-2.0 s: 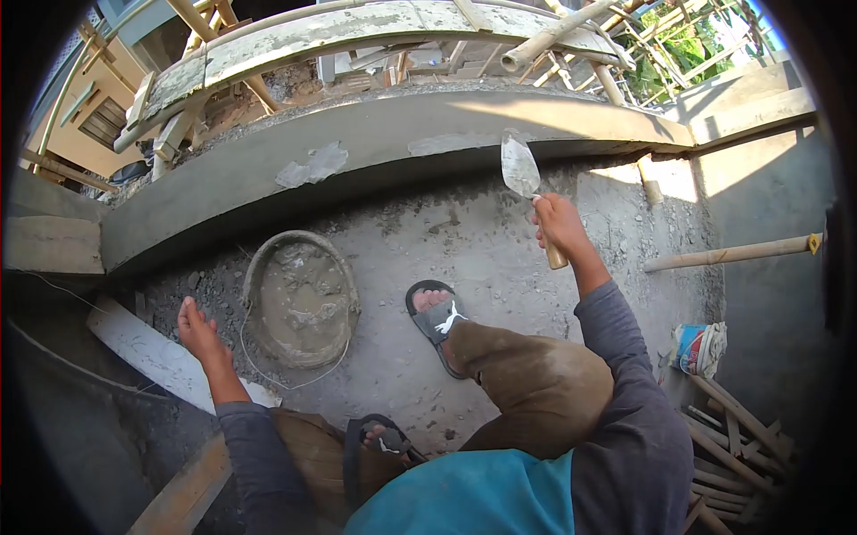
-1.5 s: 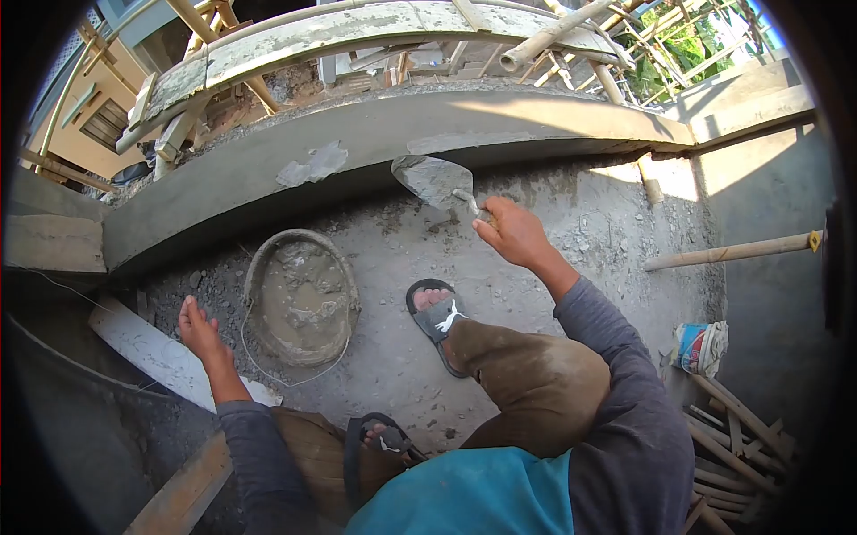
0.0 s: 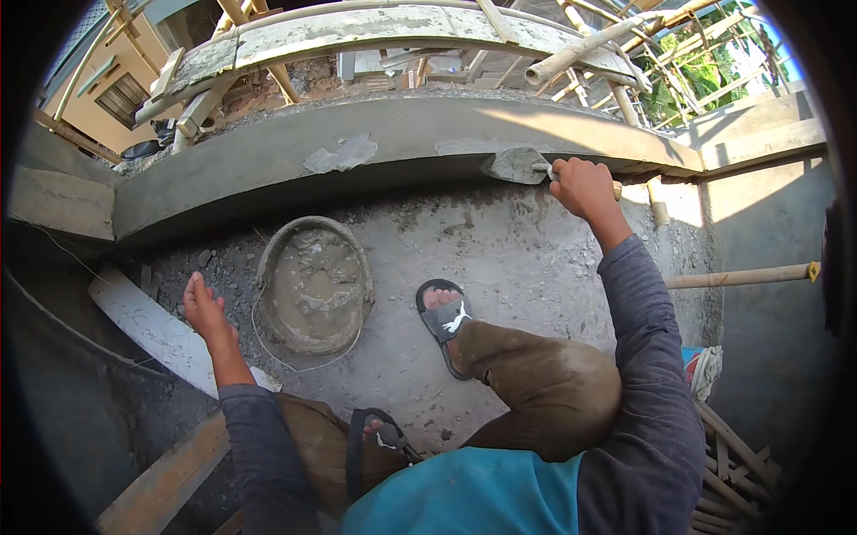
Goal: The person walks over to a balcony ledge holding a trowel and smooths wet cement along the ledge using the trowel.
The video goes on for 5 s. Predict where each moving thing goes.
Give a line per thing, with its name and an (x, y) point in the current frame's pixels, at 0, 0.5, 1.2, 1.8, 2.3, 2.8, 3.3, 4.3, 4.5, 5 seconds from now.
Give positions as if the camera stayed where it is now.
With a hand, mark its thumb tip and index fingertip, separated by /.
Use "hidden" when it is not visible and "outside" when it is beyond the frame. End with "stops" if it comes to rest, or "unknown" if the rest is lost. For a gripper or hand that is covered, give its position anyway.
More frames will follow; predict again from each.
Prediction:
metal trowel with wooden handle: (534, 167) (598, 176) (553, 189) (547, 194) (582, 196) (602, 180) (591, 157) (490, 210) (416, 223) (353, 247)
right hand: (559, 181)/(563, 172) (617, 191)/(621, 184) (573, 198)/(568, 208) (571, 204)/(567, 214) (585, 207)/(583, 217) (615, 196)/(622, 189) (613, 171)/(616, 160) (525, 218)/(529, 222) (456, 240)/(463, 223) (385, 252)/(387, 238)

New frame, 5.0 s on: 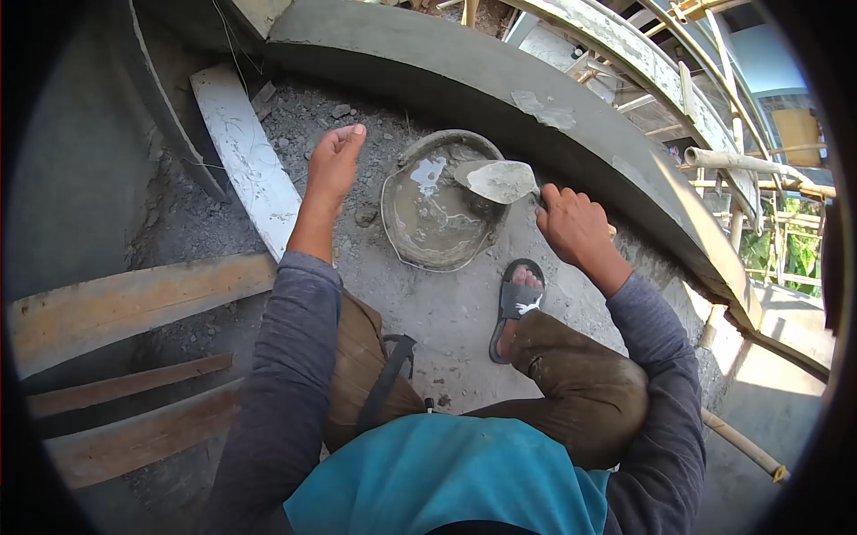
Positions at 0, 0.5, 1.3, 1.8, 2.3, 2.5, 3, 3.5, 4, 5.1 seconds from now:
metal trowel with wooden handle: (520, 187) (514, 199) (533, 196) (553, 147) (551, 148) (533, 145) (517, 143) (554, 159) (399, 81) (290, 65)
left hand: (363, 123)/(358, 127) (355, 126)/(350, 129) (364, 124)/(360, 128) (356, 129)/(351, 133) (346, 128)/(344, 132) (347, 128)/(344, 131) (341, 132)/(337, 136) (343, 129)/(341, 132) (315, 119)/(309, 122) (228, 149)/(240, 146)
right hand: (545, 210)/(552, 200) (505, 227)/(515, 233) (528, 235)/(544, 216) (550, 181)/(537, 173) (559, 166)/(535, 168) (546, 159)/(523, 164) (531, 152)/(505, 158) (551, 166)/(530, 168) (418, 96)/(404, 112) (286, 65)/(286, 80)

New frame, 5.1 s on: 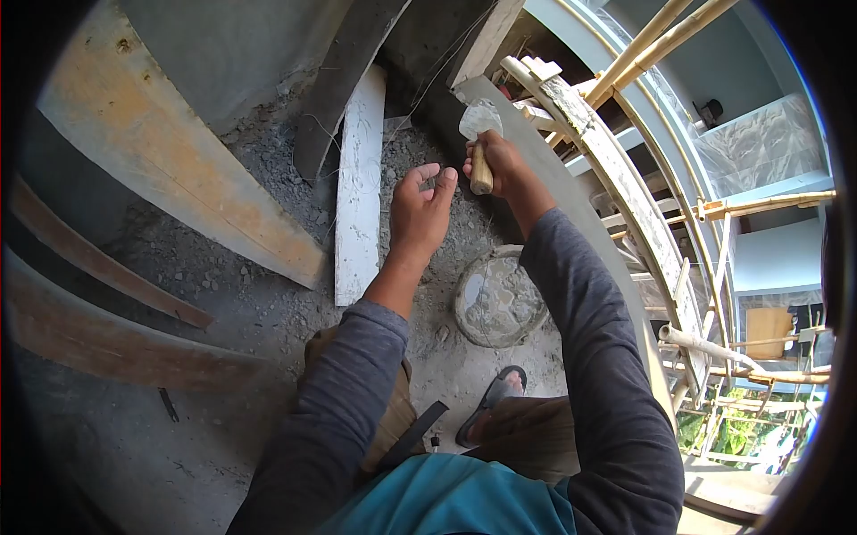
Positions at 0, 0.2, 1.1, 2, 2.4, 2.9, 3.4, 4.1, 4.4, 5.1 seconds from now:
metal trowel with wooden handle: (481, 134) (473, 135) (484, 150) (591, 256) (562, 294) (561, 294) (530, 185) (486, 147) (493, 149) (482, 154)
left hand: (453, 167)/(435, 165) (456, 169)/(437, 166) (444, 165)/(427, 165) (444, 165)/(433, 168) (483, 183)/(471, 183) (477, 180)/(463, 181) (458, 171)/(447, 173) (451, 165)/(437, 168) (451, 165)/(436, 168) (441, 166)/(429, 168)
right hand: (479, 131)/(470, 141) (475, 133)/(464, 143) (478, 147)/(464, 152) (594, 291)/(596, 282) (570, 326)/(579, 318) (570, 321)/(577, 308) (523, 210)/(527, 211) (495, 145)/(481, 155) (498, 148)/(482, 154) (482, 149)/(465, 155)

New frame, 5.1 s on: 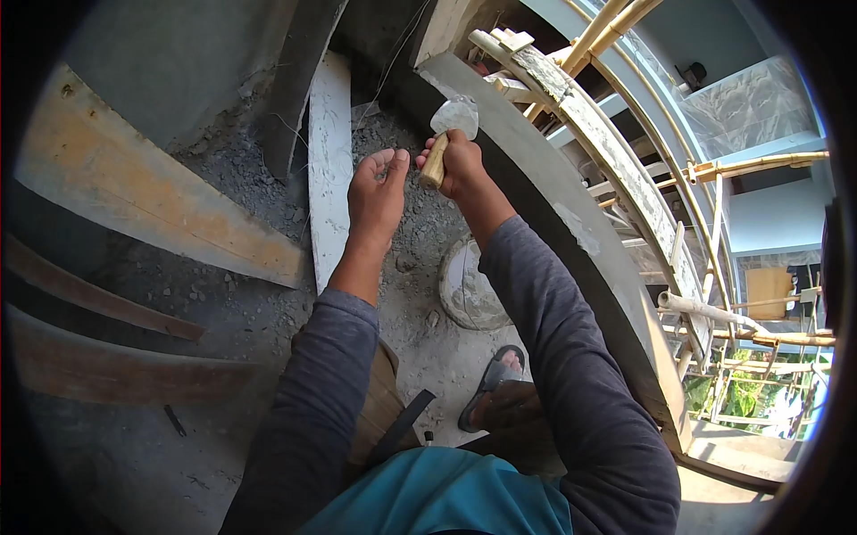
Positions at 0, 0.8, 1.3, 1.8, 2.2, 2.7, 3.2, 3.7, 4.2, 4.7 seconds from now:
metal trowel with wooden handle: (450, 131) (450, 135) (468, 151) (481, 164) (482, 164) (489, 173) (516, 202) (570, 261) (542, 274) (550, 265)
left hand: (402, 148)/(392, 152) (411, 150)/(400, 152) (411, 151)/(401, 155) (410, 151)/(402, 154) (417, 153)/(407, 157) (419, 152)/(409, 158) (426, 152)/(415, 158) (449, 160)/(437, 165) (452, 159)/(439, 162) (457, 159)/(446, 164)
right hand: (449, 126)/(432, 134) (457, 137)/(439, 143) (467, 150)/(450, 154) (476, 161)/(456, 164) (475, 160)/(457, 163) (491, 175)/(472, 177) (518, 204)/(500, 208) (558, 292)/(562, 290) (545, 311)/(554, 300) (543, 301)/(556, 293)

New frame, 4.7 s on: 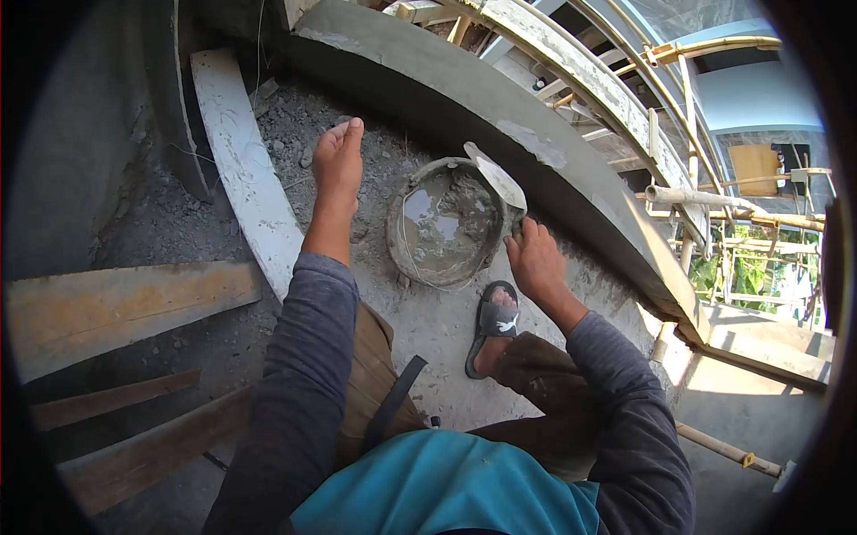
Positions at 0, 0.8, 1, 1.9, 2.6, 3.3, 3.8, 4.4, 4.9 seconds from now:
metal trowel with wooden handle: (509, 195) (473, 153) (489, 161) (491, 160) (467, 148) (493, 170) (490, 166) (447, 146) (409, 114)
left hand: (356, 115)/(352, 120) (355, 115)/(352, 120) (350, 114)/(348, 120) (364, 116)/(358, 122) (368, 115)/(361, 122) (365, 115)/(358, 124) (365, 116)/(357, 124) (354, 116)/(346, 125) (326, 118)/(323, 126)
right hand: (511, 238)/(523, 225) (476, 152)/(458, 162) (486, 156)/(466, 163) (487, 156)/(466, 160) (472, 154)/(449, 158) (494, 173)/(471, 173) (495, 169)/(470, 170) (464, 154)/(434, 155) (418, 118)/(394, 129)

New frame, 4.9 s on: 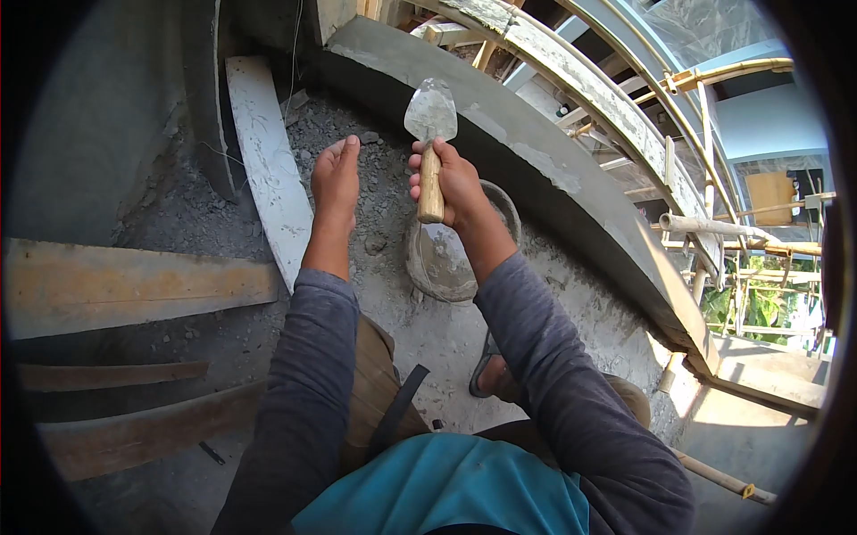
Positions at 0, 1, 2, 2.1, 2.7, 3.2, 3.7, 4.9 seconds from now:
metal trowel with wooden handle: (431, 134) (429, 139) (568, 209) (565, 200) (629, 254) (603, 228) (591, 218) (618, 238)
left hand: (353, 132)/(350, 140) (349, 134)/(344, 140) (378, 129)/(374, 136) (377, 127)/(374, 135) (417, 132)/(414, 140) (438, 138)/(417, 130) (466, 354)/(414, 283) (746, 398)/(771, 375)
right hand: (440, 138)/(416, 147) (439, 142)/(417, 152) (576, 240)/(582, 238) (579, 226)/(586, 228) (633, 274)/(636, 279) (600, 233)/(588, 236) (588, 221)/(576, 224) (611, 272)/(618, 252)

